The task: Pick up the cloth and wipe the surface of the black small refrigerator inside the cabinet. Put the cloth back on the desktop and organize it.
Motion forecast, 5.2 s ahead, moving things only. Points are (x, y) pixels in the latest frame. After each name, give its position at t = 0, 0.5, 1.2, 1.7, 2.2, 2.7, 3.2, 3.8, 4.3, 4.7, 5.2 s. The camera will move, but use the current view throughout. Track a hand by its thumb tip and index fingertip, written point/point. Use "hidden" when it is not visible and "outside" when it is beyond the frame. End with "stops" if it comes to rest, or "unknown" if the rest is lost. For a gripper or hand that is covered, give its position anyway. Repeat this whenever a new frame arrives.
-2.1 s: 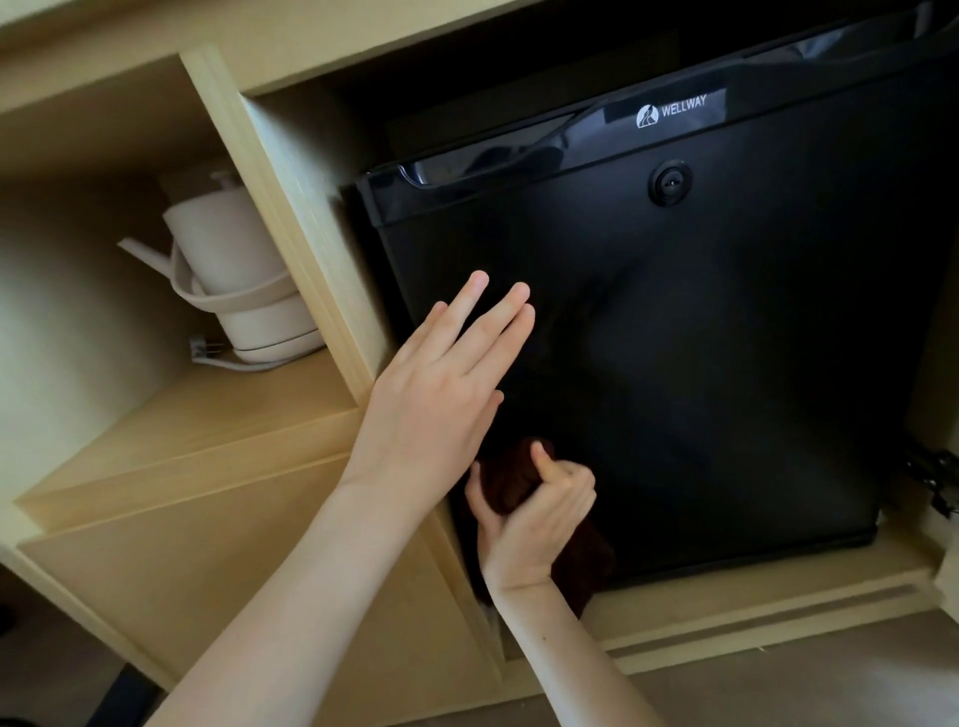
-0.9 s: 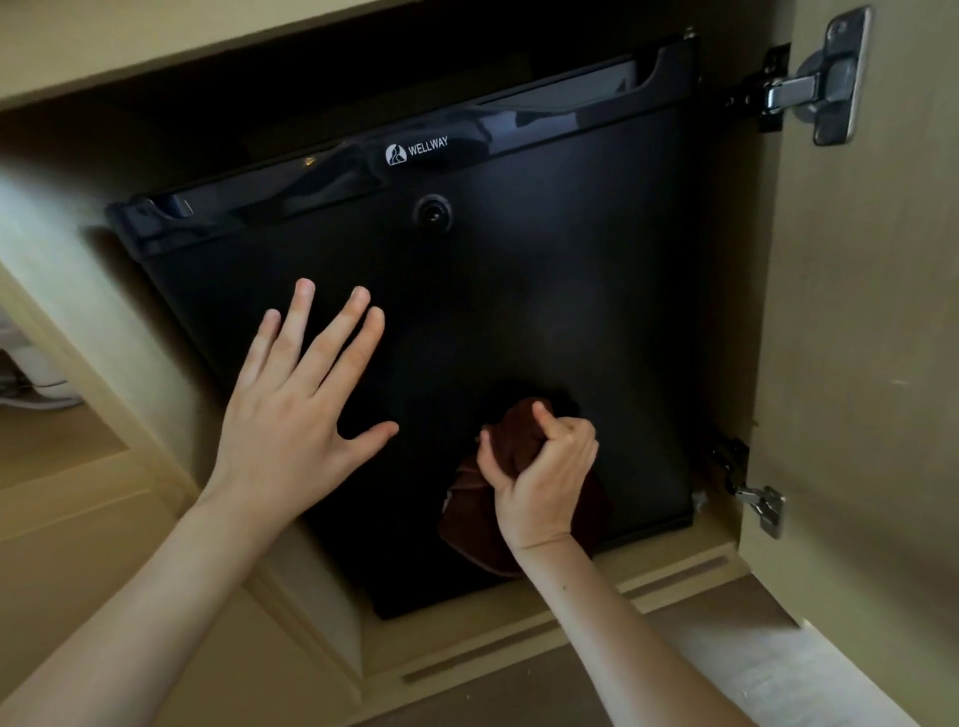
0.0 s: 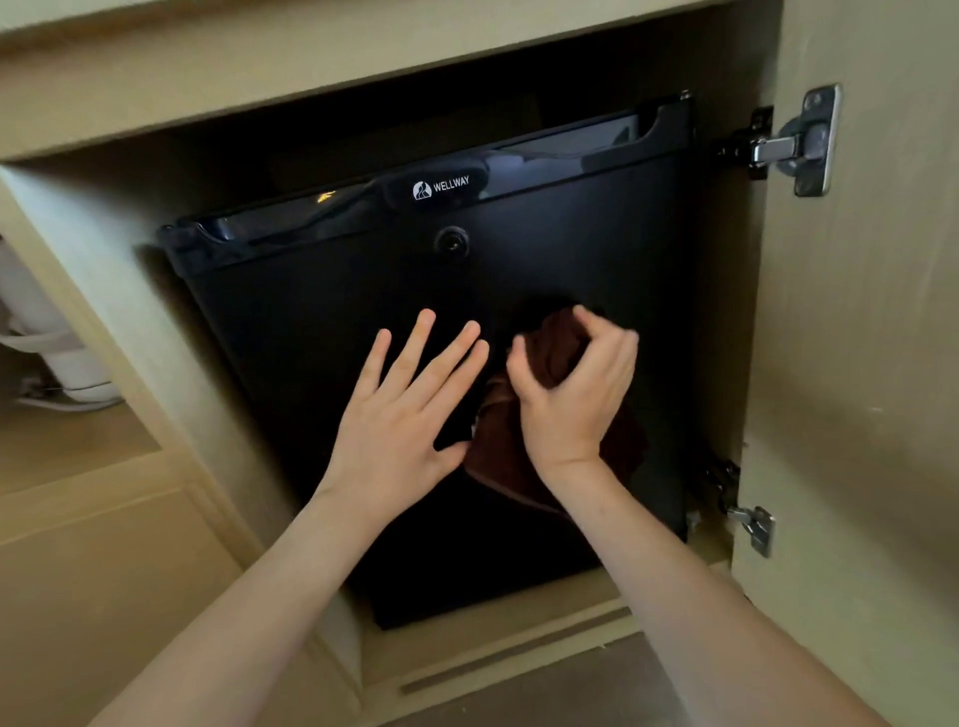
dark brown cloth: (542, 408) (604, 495) (604, 530) (442, 578) (385, 580) (493, 494) (514, 507) outside hidden hidden hidden
left hand: (468, 437)/(471, 337) (466, 439)/(471, 332) (456, 441)/(467, 340) (397, 474)/(418, 381) (386, 481)/(406, 392) (388, 481)/(407, 392) (402, 454)/(412, 407) outside unknown
right hand: (522, 338)/(576, 316) (615, 412)/(659, 419) (634, 463)/(669, 475) (467, 507)/(510, 512) (410, 517)/(457, 516) (516, 419)/(559, 425) (534, 451)/(568, 429) (492, 707)/(487, 639) unknown

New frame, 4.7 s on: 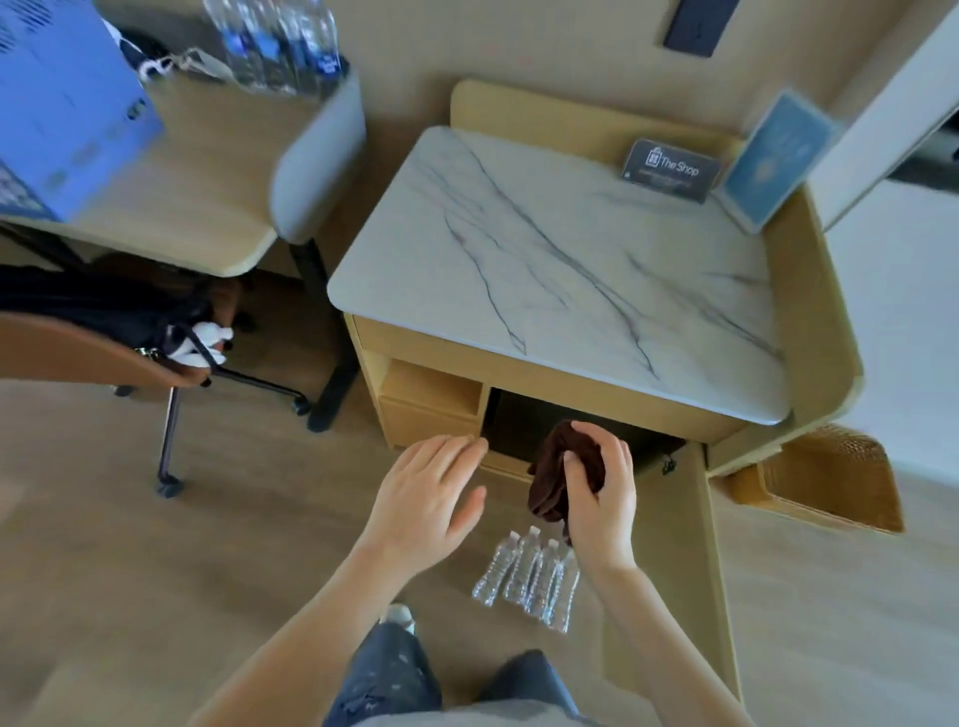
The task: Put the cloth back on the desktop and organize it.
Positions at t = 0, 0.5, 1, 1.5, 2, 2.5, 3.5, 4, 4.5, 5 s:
dark brown cloth: (562, 471) (503, 456) (474, 277) (495, 313) (499, 308) (462, 251) (478, 168) (474, 146) (474, 154) (474, 154)
left hand: (480, 484)/(483, 448) (372, 461)/(379, 411) (354, 317)/(362, 295) (437, 280)/(440, 264) (414, 274)/(423, 258) (376, 207)/(386, 201) (420, 151)/(421, 148) (417, 139)/(420, 137) (407, 208)/(410, 204) (401, 234)/(407, 224)
right hand: (571, 457)/(568, 429) (511, 422)/(504, 394) (511, 241)/(511, 219) (534, 293)/(541, 273) (457, 306)/(476, 291) (420, 249)/(437, 234) (448, 160)/(455, 155) (458, 149)/(464, 144) (441, 245)/(455, 238) (448, 246)/(464, 240)

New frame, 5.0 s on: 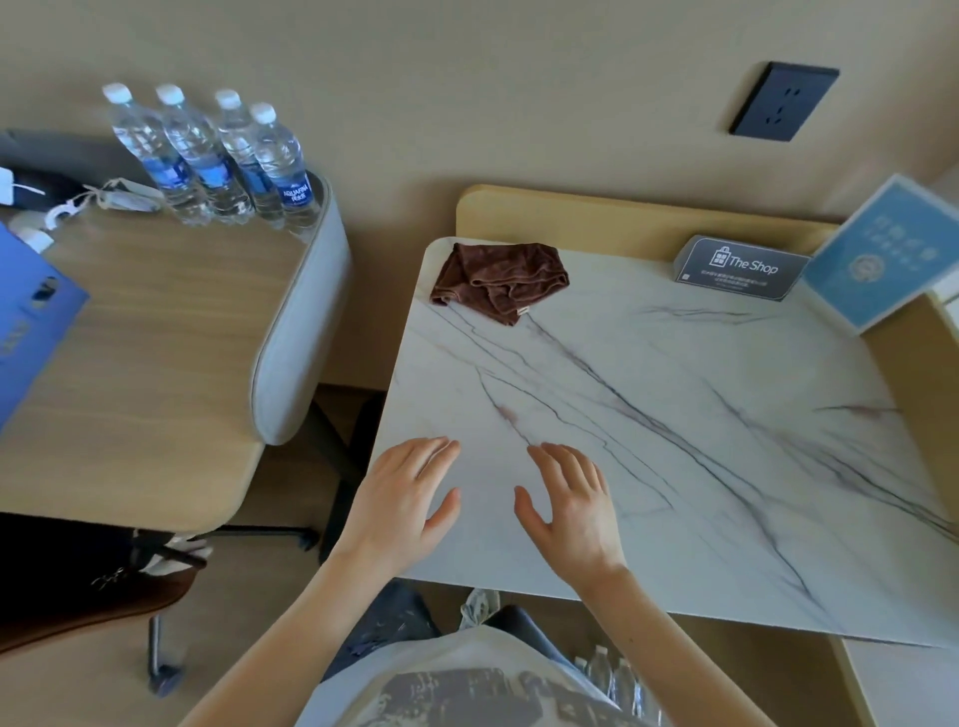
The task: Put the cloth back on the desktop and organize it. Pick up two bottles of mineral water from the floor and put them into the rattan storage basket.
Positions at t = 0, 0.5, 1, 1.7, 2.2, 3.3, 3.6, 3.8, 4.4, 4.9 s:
left hand: (458, 486)/(455, 450) (373, 669)/(388, 607) outside outside outside outside outside outside (546, 711)/(544, 686) (571, 716)/(567, 685)
right hand: (522, 485)/(534, 455) (453, 684)/(477, 626) outside outside unknown

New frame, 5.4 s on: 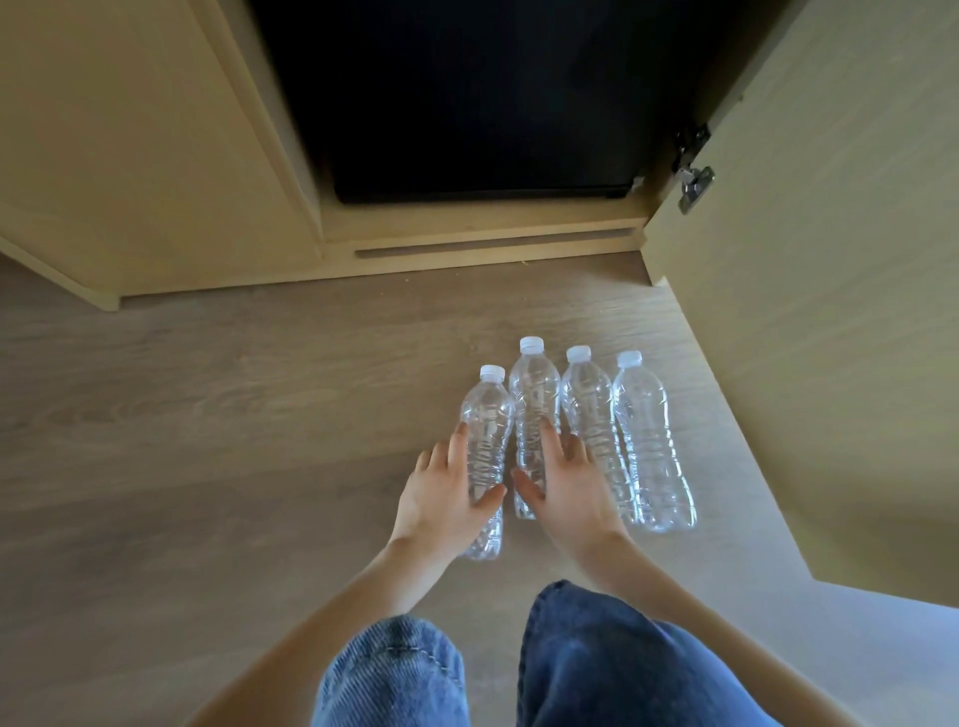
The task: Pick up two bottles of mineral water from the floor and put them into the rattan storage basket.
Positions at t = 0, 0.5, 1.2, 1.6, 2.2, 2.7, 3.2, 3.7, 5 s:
clear plastic water bottle: (485, 462) (483, 458) (460, 346) hidden hidden hidden hidden hidden hidden
clear plastic water bottle: (535, 429) (534, 428) (628, 350) hidden hidden hidden hidden hidden hidden
left hand: (503, 481)/(461, 420) (497, 479)/(463, 430) (495, 388)/(439, 334) unknown
right hand: (512, 463)/(545, 409) (509, 476)/(559, 417) (618, 457)/(689, 366) unknown

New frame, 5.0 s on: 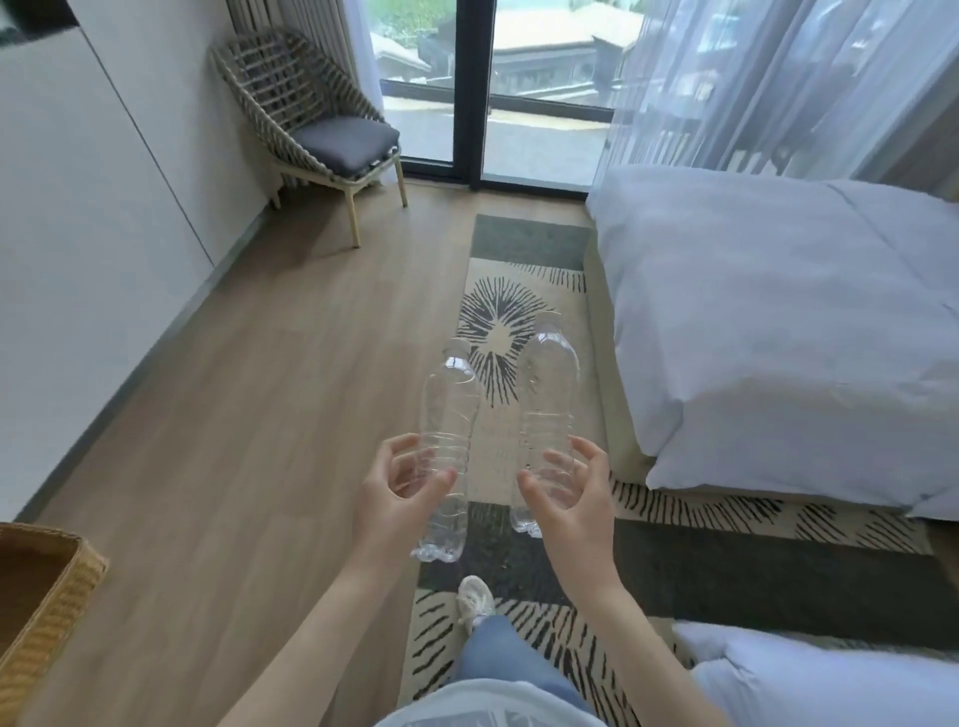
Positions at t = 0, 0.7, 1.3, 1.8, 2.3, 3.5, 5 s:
clear plastic water bottle: (447, 453) (226, 354) outside outside outside outside outside
clear plastic water bottle: (547, 426) (283, 294) outside outside outside outside outside
left hand: (456, 472)/(429, 440) (255, 358)/(209, 364) outside outside outside outside outside
right hand: (517, 472)/(561, 437) (301, 345)/(304, 299) outside outside outside outside outside

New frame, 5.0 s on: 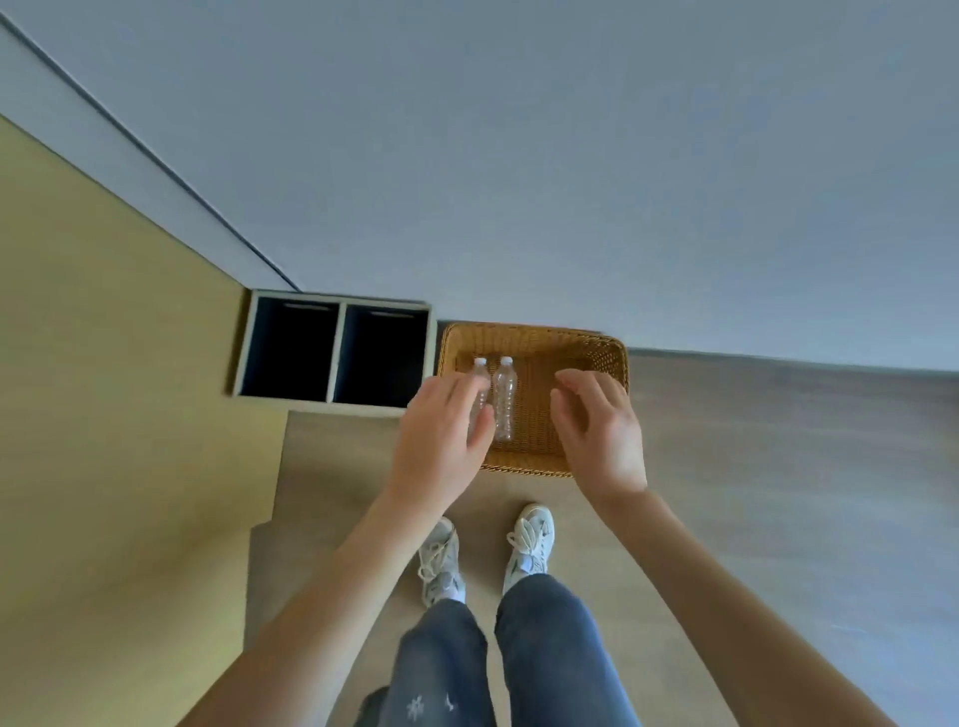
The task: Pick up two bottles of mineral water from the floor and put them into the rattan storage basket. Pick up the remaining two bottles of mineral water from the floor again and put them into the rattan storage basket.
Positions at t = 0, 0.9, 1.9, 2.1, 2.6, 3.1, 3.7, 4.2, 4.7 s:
right hand: (560, 392)/(559, 380) outside unknown

